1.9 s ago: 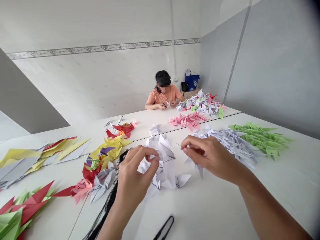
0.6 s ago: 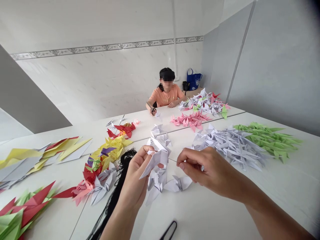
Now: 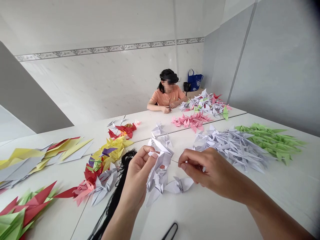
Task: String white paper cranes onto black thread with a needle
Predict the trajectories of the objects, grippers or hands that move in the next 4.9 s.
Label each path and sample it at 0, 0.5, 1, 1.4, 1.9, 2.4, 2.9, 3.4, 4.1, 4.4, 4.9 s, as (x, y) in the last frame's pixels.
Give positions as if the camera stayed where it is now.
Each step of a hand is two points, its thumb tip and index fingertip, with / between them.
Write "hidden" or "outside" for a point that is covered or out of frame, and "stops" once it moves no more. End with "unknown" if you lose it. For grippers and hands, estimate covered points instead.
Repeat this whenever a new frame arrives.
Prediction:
white paper crane: (161, 157) (173, 161) (174, 165) (178, 170) (179, 175) (180, 177) (179, 176) (179, 176) (179, 176) (174, 172) (175, 170)
needle with black thread: (175, 161) (181, 155) hidden hidden hidden hidden hidden hidden hidden (180, 168) (181, 166)
left hand: (160, 153)/(155, 156) (164, 160)/(164, 163) (161, 164)/(165, 168) (163, 175)/(170, 178) (163, 177)/(171, 181) (164, 179)/(170, 183) (163, 178)/(169, 184) (164, 178)/(169, 185) (162, 174)/(168, 180) (161, 172)/(166, 177) (161, 172)/(163, 177)
right hand: (181, 165)/(186, 174) (179, 162)/(184, 166) (177, 169)/(182, 169) (179, 170)/(180, 171) (180, 174)/(180, 173) (181, 172)/(182, 175) (180, 173)/(182, 173) (181, 175)/(182, 175) (177, 175)/(176, 172) (175, 175)/(177, 173) (177, 170)/(179, 171)

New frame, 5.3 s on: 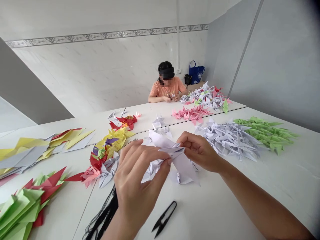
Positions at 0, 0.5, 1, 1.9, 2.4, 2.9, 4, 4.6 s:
white paper crane: (175, 153) (175, 153) (176, 154) (176, 155) (175, 156) (176, 156) (170, 151) (136, 134)
strung white paper cranes: hidden hidden hidden hidden hidden hidden (195, 172) (198, 148)
needle with black thread: hidden hidden hidden hidden hidden hidden (180, 152) (193, 127)
left hand: (162, 157)/(167, 161) (163, 156)/(164, 158) (164, 156)/(165, 159) (164, 157)/(169, 159) (164, 157)/(168, 161) (164, 156)/(168, 159) (159, 152)/(161, 158) (132, 140)/(132, 144)
right hand: (179, 150)/(182, 152) (180, 151)/(181, 153) (179, 153)/(181, 155) (179, 154)/(179, 156) (178, 154)/(180, 155) (179, 154)/(179, 157) (180, 157)/(177, 151) (194, 127)/(197, 130)

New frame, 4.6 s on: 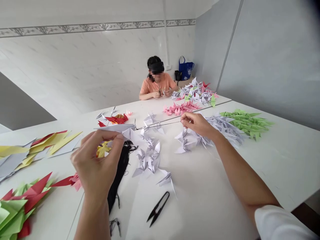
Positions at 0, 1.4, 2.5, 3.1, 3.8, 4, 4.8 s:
white paper crane: (122, 131) (151, 152) (150, 159) (154, 152) (156, 148) (157, 151) (154, 147)
strung white paper cranes: (186, 141) (188, 151) (181, 140) hidden hidden hidden hidden
needle with black thread: (179, 121) (183, 177) (172, 159) hidden hidden hidden hidden
left hand: (118, 137)/(119, 141) (144, 152)/(145, 159) (142, 156)/(142, 163) (148, 152)/(149, 157) (148, 154)/(150, 158) (148, 158)/(151, 162) (144, 148)/(145, 153)
right hand: (182, 122)/(184, 124) (194, 175)/(193, 180) (186, 130)/(178, 128) (156, 155)/(153, 145) (162, 149)/(161, 151) (164, 151)/(162, 154) (160, 147)/(158, 145)

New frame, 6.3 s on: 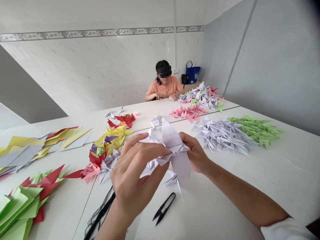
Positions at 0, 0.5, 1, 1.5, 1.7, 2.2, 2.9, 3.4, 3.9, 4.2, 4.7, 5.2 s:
white paper crane: (176, 149) (173, 147) (170, 148) (170, 150) (171, 150) (173, 150) (173, 154) (173, 155) (174, 155) (175, 155) (174, 153) (172, 151)
left hand: (161, 154)/(167, 156) (158, 149)/(164, 149) (155, 146)/(163, 146) (157, 146)/(162, 147) (158, 147)/(163, 148) (159, 149)/(164, 138) (162, 148)/(166, 141) (162, 149)/(166, 143) (163, 151)/(168, 143) (163, 150)/(167, 142) (163, 150)/(167, 143) (160, 150)/(166, 141)
right hand: (174, 150)/(177, 151) (171, 147)/(172, 149) (169, 154)/(166, 151) (169, 155)/(171, 153) (169, 156)/(169, 153) (169, 151)/(173, 152) (169, 158)/(171, 156) (169, 158)/(172, 158) (170, 157)/(173, 156) (169, 156)/(173, 156) stops

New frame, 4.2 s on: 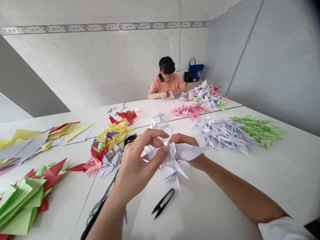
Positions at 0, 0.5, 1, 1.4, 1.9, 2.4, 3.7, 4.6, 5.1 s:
white paper crane: (175, 151) (174, 150) (172, 148) (174, 148) (174, 146) (172, 146) (173, 144) (162, 145) (167, 150)
left hand: (163, 146)/(168, 139) (163, 146)/(167, 140) (161, 147)/(166, 137) (165, 149)/(170, 140) (166, 148)/(168, 141) (163, 147)/(167, 147) (163, 145)/(165, 145) (151, 143)/(150, 149) (154, 144)/(156, 147)
right hand: (170, 153)/(173, 152) (170, 153)/(173, 152) (171, 153)/(172, 150) (170, 151)/(168, 148) (172, 150)/(168, 147) (176, 148)/(176, 148) (174, 150)/(180, 147) (193, 125)/(188, 120) (172, 153)/(168, 151)

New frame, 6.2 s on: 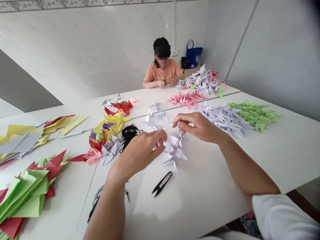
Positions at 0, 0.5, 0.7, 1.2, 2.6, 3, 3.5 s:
white paper crane: (171, 159) (174, 160) (170, 145) (163, 143) (167, 123) (154, 118) (153, 117)
needle with black thread: (174, 123) (191, 124) (187, 121) (171, 133) (177, 124) (170, 120) (166, 128)
left hand: (163, 145)/(165, 145) (170, 154)/(172, 156) (170, 140)/(171, 143) (165, 144)/(164, 134) (158, 131)/(158, 133) (156, 121)/(148, 114) (157, 122)/(151, 113)
right hand: (178, 123)/(175, 130) (190, 111)/(183, 111) (185, 115)/(184, 116) (171, 138)/(170, 132) (176, 127)/(175, 127) (175, 126)/(173, 125) (169, 133)/(171, 136)

